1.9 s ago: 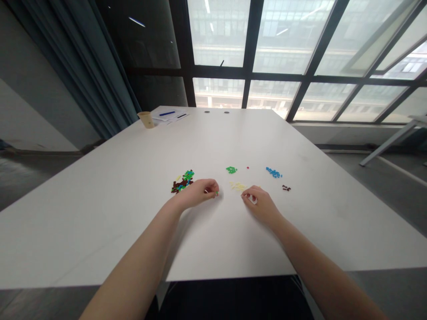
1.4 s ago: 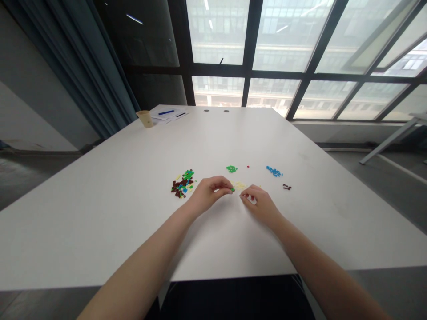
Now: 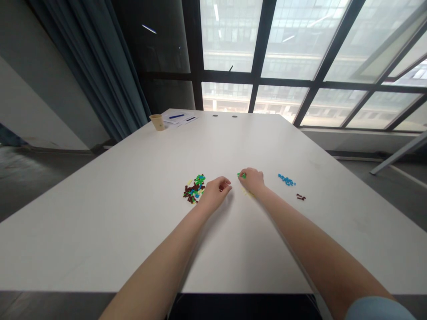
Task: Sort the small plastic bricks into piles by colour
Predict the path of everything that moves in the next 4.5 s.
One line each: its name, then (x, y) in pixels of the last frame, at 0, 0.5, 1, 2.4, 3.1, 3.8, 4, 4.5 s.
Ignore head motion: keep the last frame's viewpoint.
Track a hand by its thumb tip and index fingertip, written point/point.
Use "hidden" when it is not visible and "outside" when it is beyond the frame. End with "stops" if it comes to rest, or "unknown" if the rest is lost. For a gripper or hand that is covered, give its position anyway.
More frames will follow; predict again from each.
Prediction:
tiny green plastic brick: hidden hidden hidden (250, 196) (253, 206) (258, 203) (257, 196) (250, 177)
left hand: (231, 187)/(231, 187) (203, 175)/(206, 174) (207, 187)/(210, 187) (249, 197)/(248, 185) (254, 205)/(255, 187) (244, 207)/(244, 209) (244, 209)/(243, 210) (243, 211)/(241, 211)
right hand: (241, 176)/(241, 177) (246, 185)/(248, 191) (251, 224)/(261, 230) (257, 210)/(254, 211) (257, 206)/(252, 202) (261, 207)/(257, 204) (260, 197)/(256, 195) (252, 177)/(250, 178)

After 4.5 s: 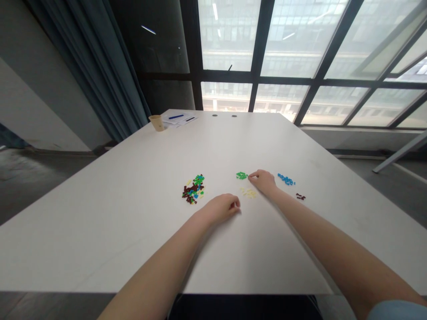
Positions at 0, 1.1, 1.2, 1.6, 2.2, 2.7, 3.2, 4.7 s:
pale yellow plastic brick: hidden hidden hidden hidden hidden (239, 187) (244, 192) (256, 198)
left hand: (240, 211)/(239, 211) (235, 205)/(236, 206) (224, 192)/(226, 194) (201, 189)/(205, 188) (208, 179)/(211, 181) (235, 186)/(239, 182) (240, 193)/(243, 191) (236, 188)/(237, 185)
right hand: (250, 177)/(249, 178) (254, 180)/(248, 180) (256, 180)/(250, 179) (255, 205)/(266, 213) (254, 219)/(268, 224) (256, 217)/(270, 223) (256, 217)/(271, 224) (258, 199)/(255, 200)

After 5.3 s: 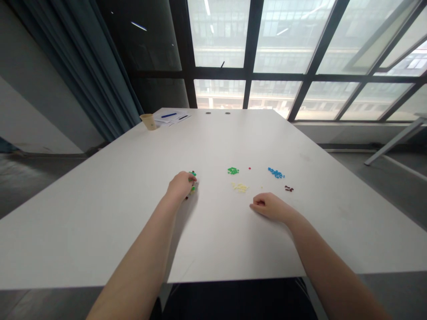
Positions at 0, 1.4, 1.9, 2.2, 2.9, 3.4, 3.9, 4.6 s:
pale yellow plastic brick: hidden (231, 190) (235, 192) (238, 197) (235, 188) hidden hidden hidden
left hand: (192, 182)/(195, 182) (231, 189)/(225, 182) (235, 191)/(229, 183) (238, 197)/(236, 188) (224, 185)/(224, 180) (205, 173)/(208, 171) (193, 182)/(196, 180) (195, 182)/(196, 183)
right hand: (254, 206)/(264, 208) (252, 206)/(263, 210) (249, 194)/(248, 196) (241, 200)/(236, 198) (236, 190)/(235, 192) (249, 184)/(246, 186) (251, 199)/(261, 203) (252, 198)/(262, 201)

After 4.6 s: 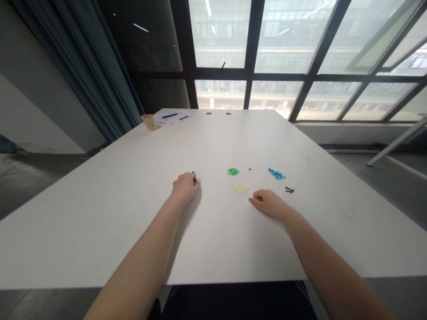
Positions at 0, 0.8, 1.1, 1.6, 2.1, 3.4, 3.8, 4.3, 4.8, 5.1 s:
pale yellow plastic brick: hidden hidden hidden hidden hidden hidden hidden (224, 185) (235, 196) (235, 197)
left hand: (195, 183)/(196, 184) (233, 193)/(232, 191) (235, 196)/(234, 190) (237, 199)/(235, 194) (228, 186)/(225, 181) (197, 185)/(196, 184) (197, 181)/(196, 183) (224, 185)/(222, 181) (236, 197)/(231, 189) (237, 199)/(233, 190)
right hand: (252, 200)/(263, 203) (251, 200)/(262, 204) (251, 192)/(252, 196) (238, 199)/(233, 199) (241, 191)/(239, 191) (253, 197)/(265, 201) (254, 197)/(265, 201) (254, 198)/(265, 202) (253, 197)/(265, 202) (253, 189)/(257, 196)

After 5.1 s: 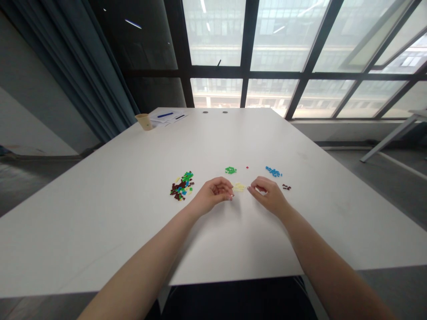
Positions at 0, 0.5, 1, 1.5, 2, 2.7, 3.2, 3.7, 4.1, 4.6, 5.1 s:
pale yellow plastic brick: (233, 196) (235, 201) (244, 188) hidden hidden hidden hidden hidden hidden hidden hidden
left hand: (234, 198)/(231, 189) (236, 203)/(234, 192) (223, 180)/(220, 177) (221, 180)/(220, 179) (216, 180)/(215, 179) (201, 170)/(201, 170) (194, 185)/(194, 183) (205, 181)/(205, 180) (227, 185)/(229, 184) (233, 191)/(236, 188) (235, 191)/(237, 191)
right hand: (250, 188)/(254, 194) (238, 203)/(233, 200) (247, 188)/(244, 188) (250, 184)/(247, 185) (261, 194)/(259, 195) (253, 190)/(249, 191) (263, 198)/(271, 199) (262, 200)/(271, 201) (253, 187)/(258, 195) (239, 200)/(235, 189) (241, 197)/(237, 191)

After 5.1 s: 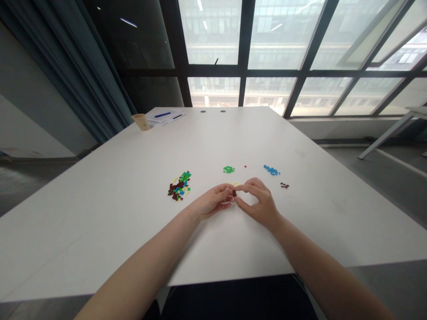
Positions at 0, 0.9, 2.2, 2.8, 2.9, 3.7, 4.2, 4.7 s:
dark brown plastic brick: (234, 193) (291, 188) stops
pale yellow plastic brick: hidden hidden hidden hidden (191, 177) (230, 188) (234, 194) (234, 195)
left hand: (232, 190)/(235, 191) (229, 186)/(229, 188) (189, 183)/(189, 182) (192, 177)/(192, 177) (195, 175)/(195, 175) (231, 188)/(231, 186) (235, 195)/(235, 189) (236, 195)/(235, 190)
right hand: (238, 197)/(234, 190) (291, 190)/(293, 189) (253, 202)/(269, 202) (254, 201)/(269, 202) (253, 201)/(269, 201) (243, 199)/(245, 199) (236, 197)/(235, 194) (236, 196)/(236, 194)

